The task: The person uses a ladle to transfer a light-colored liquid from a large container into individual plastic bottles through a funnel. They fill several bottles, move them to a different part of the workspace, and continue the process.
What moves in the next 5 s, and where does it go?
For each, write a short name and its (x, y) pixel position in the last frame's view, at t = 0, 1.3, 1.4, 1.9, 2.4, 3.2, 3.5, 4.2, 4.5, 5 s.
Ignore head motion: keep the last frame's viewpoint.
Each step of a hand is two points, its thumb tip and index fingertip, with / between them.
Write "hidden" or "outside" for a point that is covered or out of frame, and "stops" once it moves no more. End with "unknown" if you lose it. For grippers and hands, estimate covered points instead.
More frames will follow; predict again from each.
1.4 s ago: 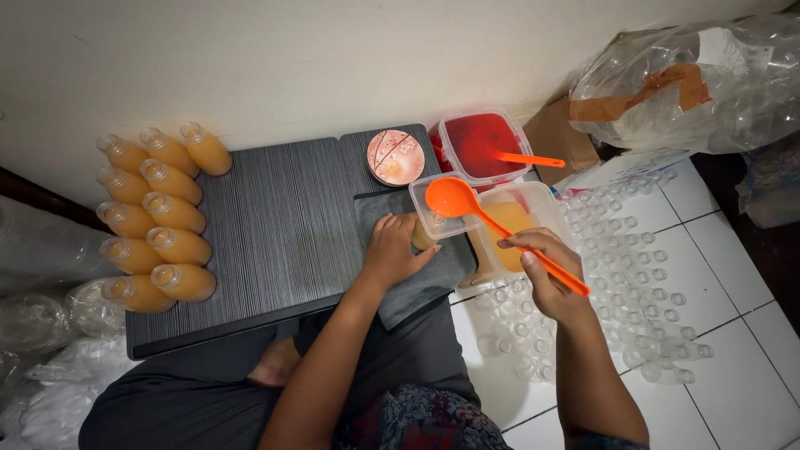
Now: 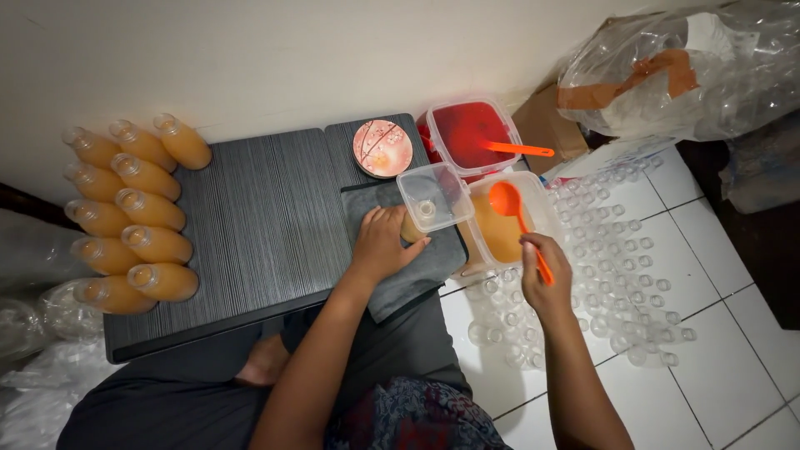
orange plastic ladle: (521, 225) (503, 228) (506, 228) (516, 227) (523, 227) (520, 221) (520, 224) (534, 211) (499, 221) (489, 219)
right hand: (528, 242)/(523, 237) (516, 226)/(504, 229) (523, 224)/(511, 229) (544, 223)/(526, 228) (553, 228)/(533, 231) (546, 228)/(530, 226) (555, 229)/(534, 229) (597, 231)/(557, 219) (538, 238)/(514, 228) (521, 240)/(504, 230)

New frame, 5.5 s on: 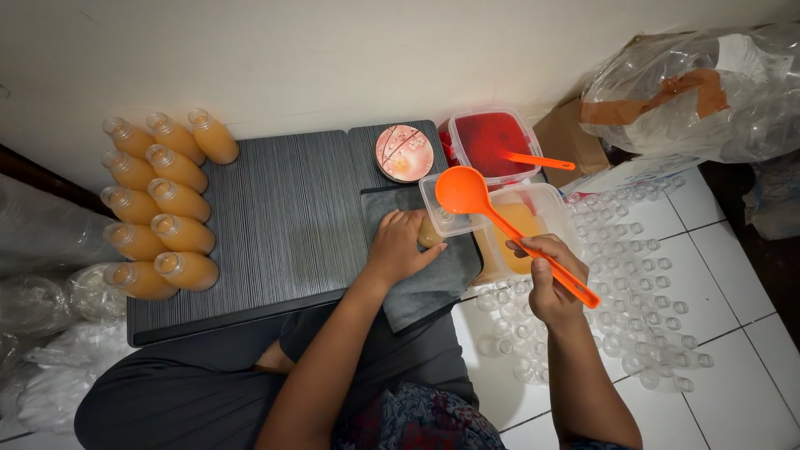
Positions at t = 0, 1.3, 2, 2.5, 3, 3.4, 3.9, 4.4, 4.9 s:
orange plastic ladle: (506, 229) (557, 231) (517, 229) (523, 234) (524, 234) (524, 237) (533, 234) (585, 222) (521, 229)
right hand: (534, 254)/(519, 243) (578, 247)/(566, 243) (521, 229)/(519, 233) (538, 232)/(528, 235) (540, 233)/(530, 236) (541, 233)/(529, 240) (565, 239)/(544, 239) (648, 240)/(604, 230) (570, 249)/(542, 237)

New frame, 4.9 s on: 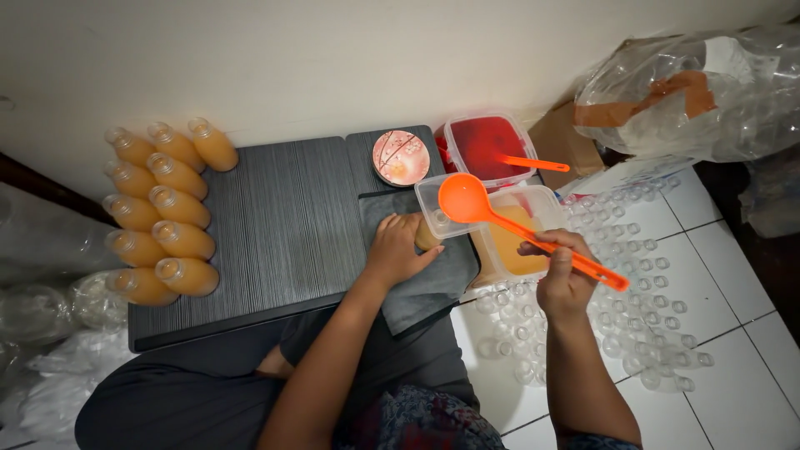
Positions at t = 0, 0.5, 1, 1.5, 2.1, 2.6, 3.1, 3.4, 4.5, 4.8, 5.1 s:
orange plastic ladle: (518, 230) (502, 229) (498, 234) (495, 240) (575, 231) (553, 235) (545, 225) (544, 227) (546, 237) (559, 242) (589, 234)
right hand: (565, 248)/(538, 237) (530, 252)/(517, 241) (523, 260)/(510, 247) (516, 276)/(506, 260) (613, 269)/(595, 252) (570, 226)/(561, 237) (561, 217)/(552, 227) (560, 216)/(551, 227) (568, 232)/(553, 238) (587, 246)/(568, 248) (633, 243)/(603, 242)

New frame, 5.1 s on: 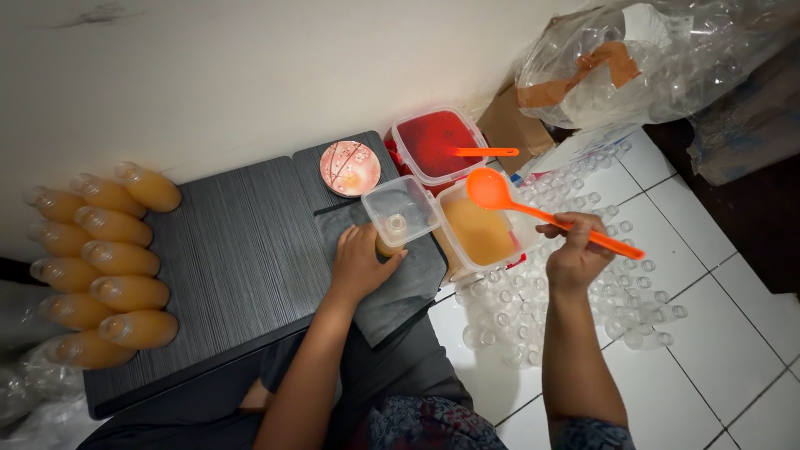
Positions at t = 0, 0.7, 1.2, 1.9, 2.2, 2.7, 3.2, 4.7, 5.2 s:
orange plastic ladle: (541, 215) (473, 223) (462, 223) (457, 229) (456, 234) (451, 251) (510, 221) (502, 223) (524, 218)
right hand: (582, 217)/(555, 220) (510, 233)/(488, 227) (493, 236)/(478, 228) (485, 249)/(472, 240) (481, 264)/(468, 251) (467, 288)/(459, 277) (525, 224)/(522, 223) (519, 218)/(511, 224) (555, 219)/(538, 219)

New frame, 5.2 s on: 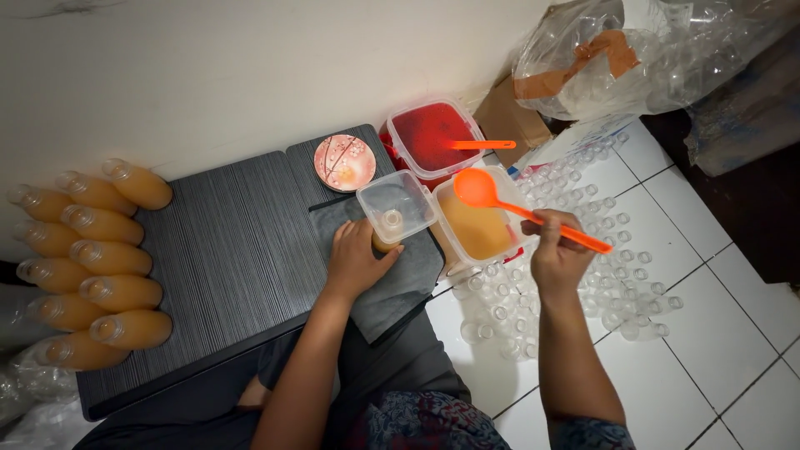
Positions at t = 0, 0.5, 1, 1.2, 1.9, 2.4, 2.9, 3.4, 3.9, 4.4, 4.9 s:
orange plastic ladle: (521, 212) (487, 216) (457, 223) (454, 222) (450, 227) (466, 229) (496, 214) (472, 218) (477, 219) (504, 220) (512, 217)
right hand: (552, 213)/(535, 214) (522, 221)/(500, 216) (481, 236)/(471, 228) (480, 238)/(470, 229) (472, 256)/(466, 240) (493, 273)/(483, 250) (513, 209)/(507, 213) (477, 211)/(475, 215) (488, 211)/(483, 218) (531, 214)/(517, 217) (542, 213)/(524, 215)

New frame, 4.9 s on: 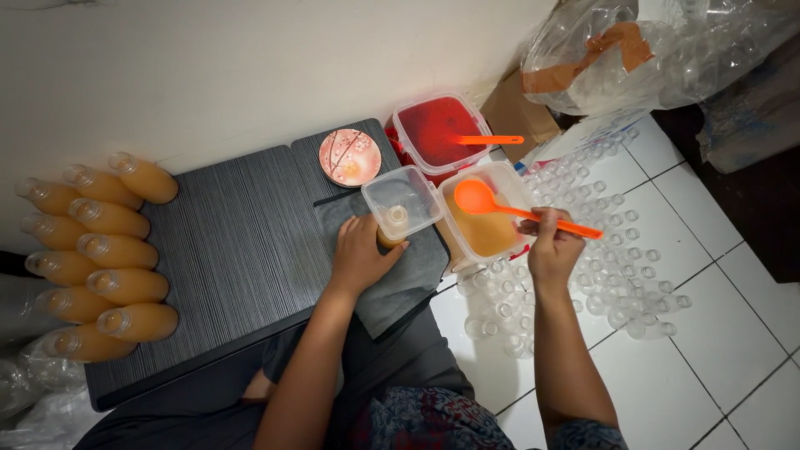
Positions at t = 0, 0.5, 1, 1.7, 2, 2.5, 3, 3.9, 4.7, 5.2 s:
orange plastic ladle: (519, 214) (521, 199) (464, 217) (459, 222) (459, 228) (489, 213) (506, 213) (487, 220) (496, 222) (525, 208)
clear square plastic funnel: (402, 202) (402, 202) (402, 202) (402, 202) (402, 202) (405, 205) (405, 228) stops
plastic bottle with orange juice: (390, 233) (390, 233) (390, 233) (390, 233) (390, 233) (390, 233) (393, 246) stops
left hand: (405, 247)/(384, 221) (403, 248)/(383, 224) (402, 249)/(383, 219) (403, 248)/(383, 218) (403, 248)/(382, 218) (402, 250)/(383, 221) (409, 266)/(391, 229) stops
right hand: (550, 210)/(531, 212) (573, 196)/(540, 198) (493, 225)/(479, 219) (482, 241)/(472, 231) (480, 259)/(471, 242) (523, 248)/(507, 231) (519, 211)/(514, 213) (494, 212)/(492, 221) (516, 218)/(505, 223) (554, 207)/(537, 211)

